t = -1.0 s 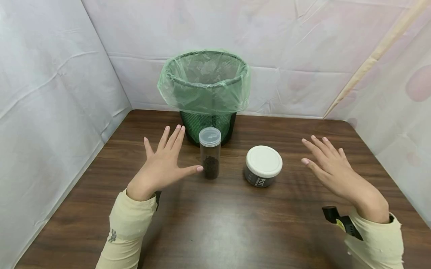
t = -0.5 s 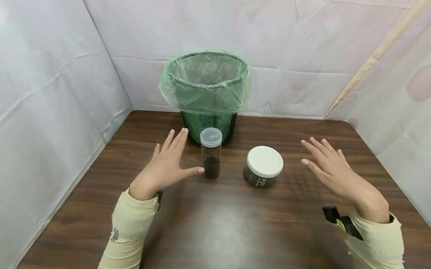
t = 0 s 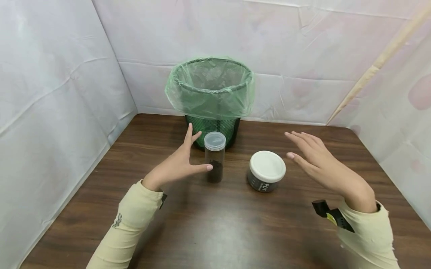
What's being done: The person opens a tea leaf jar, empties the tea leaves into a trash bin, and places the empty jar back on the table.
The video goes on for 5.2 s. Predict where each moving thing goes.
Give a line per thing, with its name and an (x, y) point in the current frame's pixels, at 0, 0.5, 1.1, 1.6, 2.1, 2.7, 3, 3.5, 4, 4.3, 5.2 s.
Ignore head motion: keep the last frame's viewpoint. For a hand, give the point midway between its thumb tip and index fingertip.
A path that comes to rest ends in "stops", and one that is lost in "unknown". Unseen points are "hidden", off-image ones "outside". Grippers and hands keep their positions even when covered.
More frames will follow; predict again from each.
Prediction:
clear plastic tea jar: (214, 162) (214, 162) (215, 162) (215, 162) (219, 155) (229, 153) (235, 159) (236, 163) stops
translucent jar lid: (215, 140) (215, 140) (214, 142) (215, 142) (227, 142) (246, 147) (254, 155) (257, 161) (256, 163) stops
left hand: (200, 145) (205, 146) (215, 150) (219, 156) (221, 159) (228, 161) (232, 165) (233, 167) (233, 168) stops
right hand: (286, 144) (237, 140) (206, 143) (207, 144) (220, 146) (240, 151) (249, 158) (254, 165) (253, 169) (253, 171) (250, 159)

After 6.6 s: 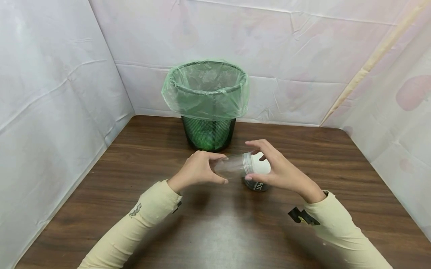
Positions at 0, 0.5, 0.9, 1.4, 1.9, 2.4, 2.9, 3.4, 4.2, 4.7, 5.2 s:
translucent jar lid: (248, 164) (249, 164) (249, 165) (249, 166) (248, 165) (247, 166) (251, 165) (264, 157) (292, 152) (303, 151) (303, 158)
right hand: (246, 161) (244, 163) (245, 156) (244, 166) (243, 163) (244, 169) (248, 168) (259, 158) (289, 151) (299, 151) (301, 159)

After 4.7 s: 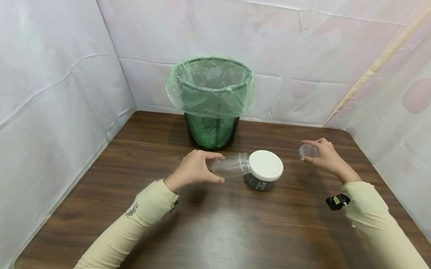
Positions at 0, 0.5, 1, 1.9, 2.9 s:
clear plastic tea jar: (226, 166) (226, 166) (226, 165) (227, 161) (211, 99)
translucent jar lid: (308, 152) (308, 159) (308, 162) (309, 166) (309, 166)
left hand: (223, 172) (222, 172) (222, 171) (223, 166) (206, 110)
right hand: (303, 151) (304, 160) (303, 163) (303, 144) (272, 66)

